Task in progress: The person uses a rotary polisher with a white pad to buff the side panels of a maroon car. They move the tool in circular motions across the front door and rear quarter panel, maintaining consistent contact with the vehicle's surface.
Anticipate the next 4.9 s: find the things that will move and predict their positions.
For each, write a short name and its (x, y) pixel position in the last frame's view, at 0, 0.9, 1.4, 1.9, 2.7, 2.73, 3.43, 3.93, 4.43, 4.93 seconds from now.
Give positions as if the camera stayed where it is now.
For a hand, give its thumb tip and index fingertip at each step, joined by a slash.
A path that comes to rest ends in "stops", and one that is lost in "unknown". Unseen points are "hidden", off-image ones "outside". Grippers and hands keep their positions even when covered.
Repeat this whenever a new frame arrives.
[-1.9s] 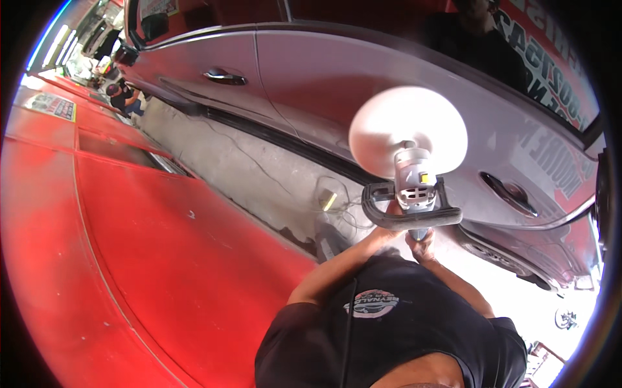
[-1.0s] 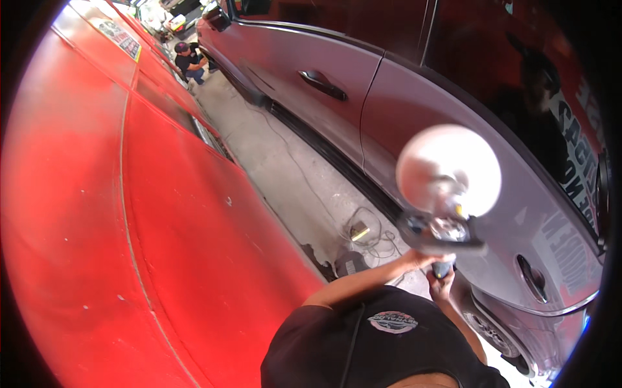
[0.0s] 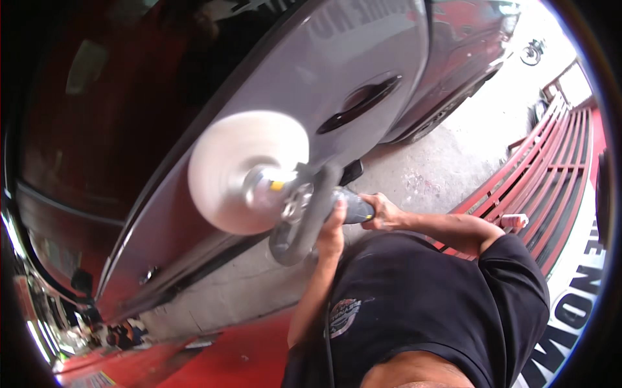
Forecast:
rotary polisher with white pad: (284, 194) (425, 66) (432, 28) (267, 212) (268, 226) (262, 229) (262, 227) (288, 229) (233, 247) (342, 180)
left hand: (340, 205)/(320, 190) (471, 109)/(455, 84) (478, 58)/(459, 40) (322, 222)/(306, 202) (294, 236)/(287, 224) (285, 240)/(278, 227) (289, 238)/(281, 228) (304, 241)/(296, 229) (258, 259)/(253, 249) (356, 214)/(354, 196)
right hand: (362, 225)/(350, 205) (429, 173)/(421, 157) (443, 132)/(429, 116) (344, 240)/(335, 221) (322, 234)/(318, 223) (314, 236)/(310, 225) (312, 236)/(300, 223) (321, 239)/(314, 226) (278, 265)/(269, 247) (311, 244)/(308, 239)

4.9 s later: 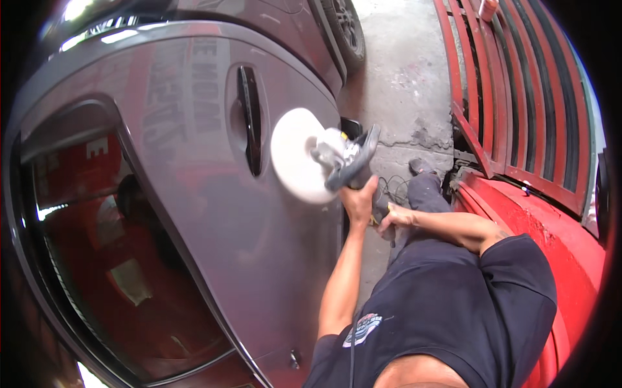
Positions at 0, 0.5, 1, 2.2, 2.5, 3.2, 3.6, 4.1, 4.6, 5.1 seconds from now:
rotary polisher with white pad: (340, 163) (294, 22) (346, 116) (347, 181) (347, 112) (364, 279) (351, 222) (356, 279) (359, 217) (353, 287)
left hand: (375, 177)/(359, 166) (336, 18)/(303, 19) (372, 129)/(346, 124) (373, 202)/(365, 192) (371, 127)/(348, 122) (374, 307)/(359, 294) (373, 264)/(352, 253) (364, 317)/(345, 306) (372, 238)/(356, 231) (367, 305)/(360, 299)
right hand: (381, 228)/(376, 226) (381, 95)/(385, 105) (381, 192)/(371, 189) (370, 243)/(363, 233) (371, 179)/(365, 186) (389, 290)/(382, 285) (377, 253)/(374, 251) (383, 293)/(380, 290) (375, 272)/(364, 273) (366, 329)/(366, 326)

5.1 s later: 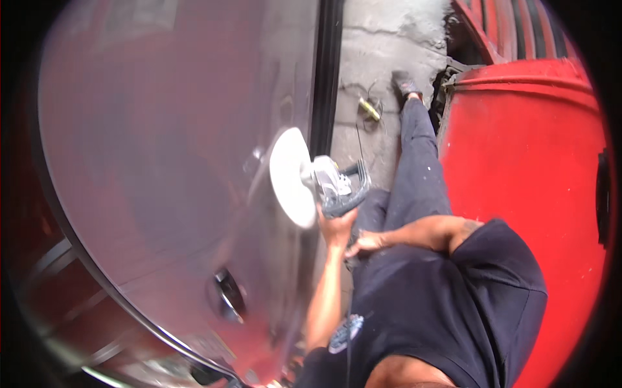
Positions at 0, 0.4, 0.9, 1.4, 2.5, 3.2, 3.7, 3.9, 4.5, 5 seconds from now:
rotary polisher with white pad: (328, 184) (341, 47) outside (337, 175) (357, 52) (349, 72) (355, 10) (346, 81) (342, 87) (341, 110)
left hand: (354, 208)/(340, 199) (372, 61)/(353, 54) outside (359, 187)/(336, 184) (372, 67)/(345, 66) (365, 86)/(338, 88) (369, 21)/(354, 24) (363, 97)/(337, 97) (363, 103)/(342, 98) (360, 129)/(339, 123)
right hand: (348, 257)/(345, 254) (358, 120)/(357, 119) (374, 15)/(372, 22) (347, 246)/(347, 250) (370, 104)/(370, 109) (364, 125)/(362, 127) (366, 52)/(362, 57) (352, 145)/(349, 148) (347, 158)/(344, 173) (343, 180)/(340, 195)

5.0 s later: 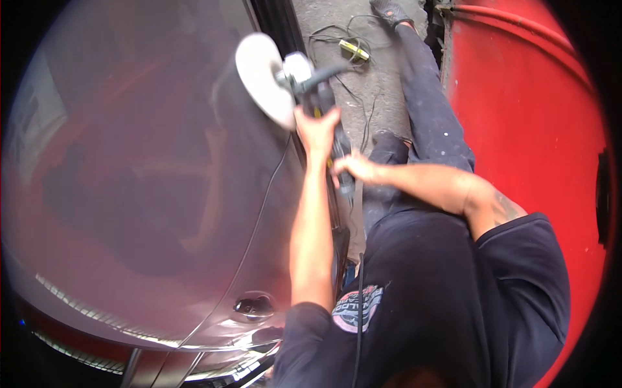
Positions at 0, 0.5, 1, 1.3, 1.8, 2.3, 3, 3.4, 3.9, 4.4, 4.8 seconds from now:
rotary polisher with white pad: (309, 89) (304, 94) (289, 83) (301, 149) hidden (250, 82) (234, 225) (295, 316) (271, 317) (304, 309) (312, 313)
left hand: (337, 109)/(312, 103) (341, 113)/(313, 101) (333, 104)/(314, 90) (349, 168)/(340, 158) unknown
right hand: (336, 168)/(337, 182) (346, 172)/(349, 177) (341, 157)/(335, 151) (359, 181)/(354, 172) outside (358, 152)/(350, 131) (363, 202)/(355, 187) (329, 293)/(312, 282) (317, 289)/(301, 278) (330, 286)/(319, 280) (325, 293)/(314, 287)

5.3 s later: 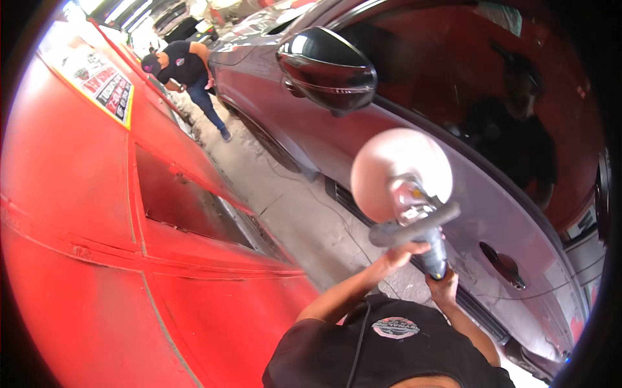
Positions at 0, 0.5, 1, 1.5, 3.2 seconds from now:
rotary polisher with white pad: (412, 206) (422, 211) (365, 180) (438, 218) (292, 160)
left hand: (430, 248)/(438, 225) (437, 256)/(448, 232) (384, 205)/(391, 192) (452, 259)/(456, 240) (294, 164)/(304, 160)
right hand: (429, 275)/(437, 264) (437, 284)/(447, 270) (406, 246)/(412, 230) (446, 288)/(453, 278) (327, 187)/(328, 173)

